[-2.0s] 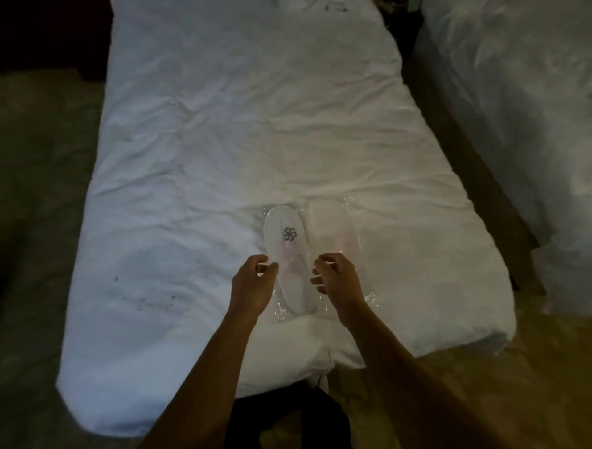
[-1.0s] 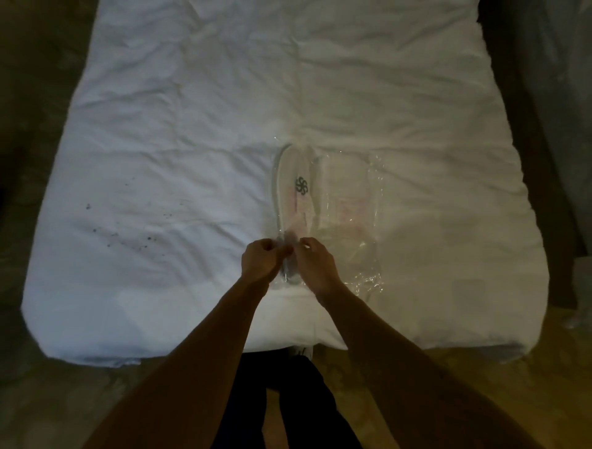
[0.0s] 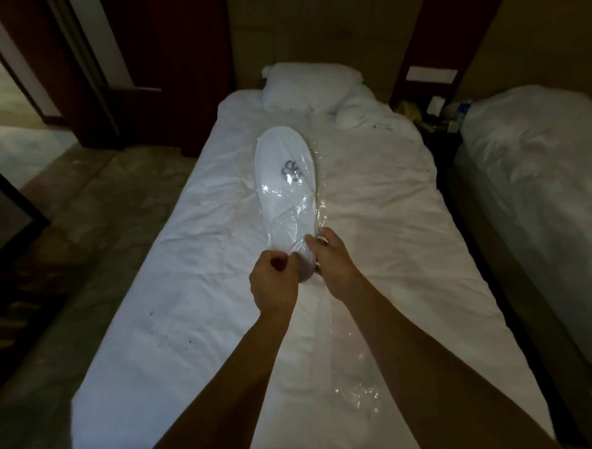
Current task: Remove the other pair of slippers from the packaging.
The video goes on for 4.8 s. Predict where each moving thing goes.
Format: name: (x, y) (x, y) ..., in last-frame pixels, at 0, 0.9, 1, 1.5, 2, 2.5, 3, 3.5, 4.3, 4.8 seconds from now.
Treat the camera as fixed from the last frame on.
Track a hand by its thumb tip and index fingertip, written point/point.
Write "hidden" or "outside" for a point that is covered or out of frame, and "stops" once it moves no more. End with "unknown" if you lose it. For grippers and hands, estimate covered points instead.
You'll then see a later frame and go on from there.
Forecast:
white slipper with flower logo: (288, 202) (330, 152) (335, 151) (333, 152) (310, 153) (311, 154) (328, 165) (343, 218) (336, 308) (363, 350)
clear plastic slipper bag: (290, 204) (329, 164) (333, 161) (328, 160) (308, 156) (306, 158) (320, 166) (330, 211) (298, 259) (283, 277)
left hand: (293, 252)/(289, 256) (307, 256)/(319, 269) (304, 252)/(318, 263) (335, 191)/(330, 187) (320, 184)/(312, 186) (319, 177)/(313, 178) (330, 180)/(324, 182) (343, 235)/(337, 243) (307, 265)/(295, 270) (290, 301)/(289, 300)
right hand: (303, 238)/(304, 237) (341, 191)/(339, 189) (345, 192)/(342, 189) (348, 188)/(346, 188) (342, 225)/(340, 227) (330, 222)/(329, 219) (338, 222)/(336, 222) (353, 265)/(354, 267) (369, 352)/(369, 353) (418, 387)/(411, 380)

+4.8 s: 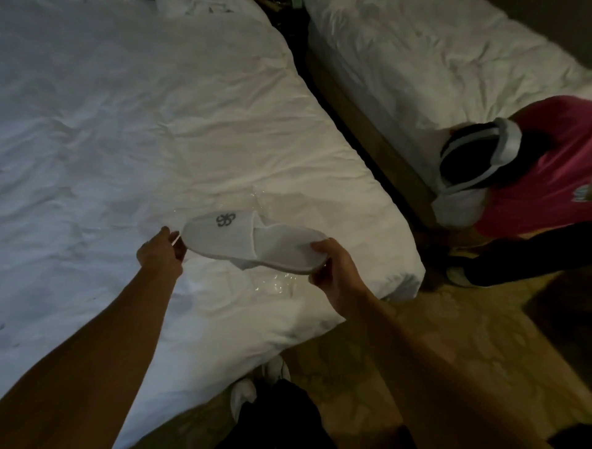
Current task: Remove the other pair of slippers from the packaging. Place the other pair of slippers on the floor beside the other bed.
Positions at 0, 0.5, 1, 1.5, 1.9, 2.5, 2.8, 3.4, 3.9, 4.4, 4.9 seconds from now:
white slipper with flower logo: (255, 241) (271, 231) (258, 218) (219, 186) (224, 177) (300, 179) (332, 188) (421, 192) (440, 217) (456, 214) (470, 198)
white slipper with flower logo: (250, 263) (262, 249) (247, 236) (204, 199) (194, 181) (275, 172) (323, 177) (381, 167) (411, 188) (432, 181) (459, 159)
clear plastic slipper bag: (159, 213) (168, 244) (205, 260) (197, 249) stops
left hand: (171, 231)/(172, 232) (191, 267)/(190, 263) (200, 281)/(192, 295) (199, 194)/(248, 199) (210, 179)/(249, 185) (287, 178)/(306, 196) (340, 182)/(344, 200) (398, 187)/(353, 156) (390, 210)/(398, 182) (414, 201)/(410, 179) (434, 179)/(438, 162)
right hand: (310, 247)/(305, 245) (321, 246)/(316, 244) (308, 241)/(305, 238) (266, 223)/(257, 218) (257, 240)/(247, 238) (311, 124)/(310, 139) (351, 141)/(345, 157) (456, 154)/(449, 165) (474, 181)/(464, 187) (497, 187)/(483, 192) (507, 180)/(494, 186)

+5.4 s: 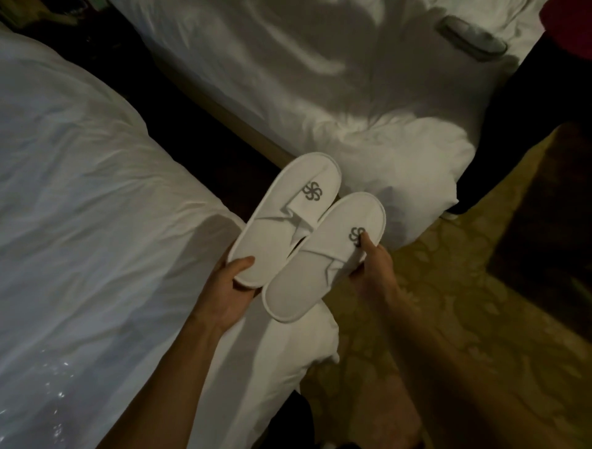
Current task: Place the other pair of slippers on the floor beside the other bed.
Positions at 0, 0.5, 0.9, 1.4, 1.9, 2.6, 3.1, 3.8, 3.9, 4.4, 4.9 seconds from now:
white slipper with flower logo: (324, 257) (325, 244) (339, 256) (335, 271) (328, 286) (351, 287) (356, 241) (335, 262) (330, 267) (318, 277) (310, 287)
white slipper with flower logo: (285, 219) (284, 208) (309, 222) (310, 247) (313, 255) (343, 251) (371, 223) (355, 249) (353, 251) (335, 259) (324, 266)
left hand: (256, 261)/(257, 239) (265, 245)/(256, 227) (302, 266)/(294, 259) (304, 287)/(297, 279) (292, 281)/(291, 277) (316, 261)/(314, 250) (366, 255)/(365, 253) (346, 274)/(345, 273) (340, 275)/(331, 278) (323, 282)/(307, 284) (313, 293)/(299, 298)
right hand: (357, 233)/(354, 235) (355, 220)/(348, 222) (366, 229)/(359, 234) (353, 250)/(349, 254) (358, 255)/(378, 236) (361, 274)/(347, 268) (366, 237)/(356, 234) (366, 251)/(361, 247) (364, 249)/(359, 245) (344, 255)/(341, 252) (331, 260)/(329, 256)

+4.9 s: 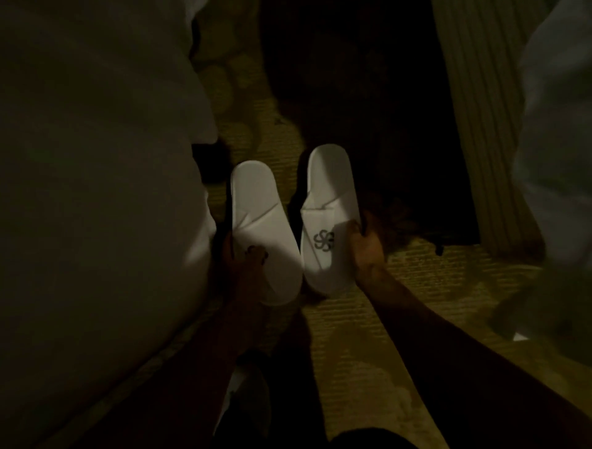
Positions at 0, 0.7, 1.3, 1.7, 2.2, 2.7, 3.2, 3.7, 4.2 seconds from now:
white slipper with flower logo: (265, 231) (246, 211) (239, 210) (239, 211) (237, 212) (237, 214) (238, 216) (239, 221) (239, 226)
white slipper with flower logo: (330, 220) (299, 209) (291, 208) (290, 209) (291, 210) (291, 212) (291, 213) (290, 219) (290, 220)
left hand: (258, 247)/(228, 231) (240, 223)/(217, 204) (246, 226)/(209, 210) (255, 233)/(218, 218) (258, 242)/(220, 224) (256, 248)/(225, 227) (261, 229)/(234, 200) (259, 239)/(233, 210) (262, 253)/(236, 231)
right hand: (351, 220)/(357, 211) (319, 211)/(325, 195) (291, 220)/(314, 196) (285, 225)/(305, 200) (277, 238)/(303, 208) (276, 239)/(302, 210) (275, 235)/(298, 202) (275, 244)/(298, 209) (275, 244)/(299, 212)

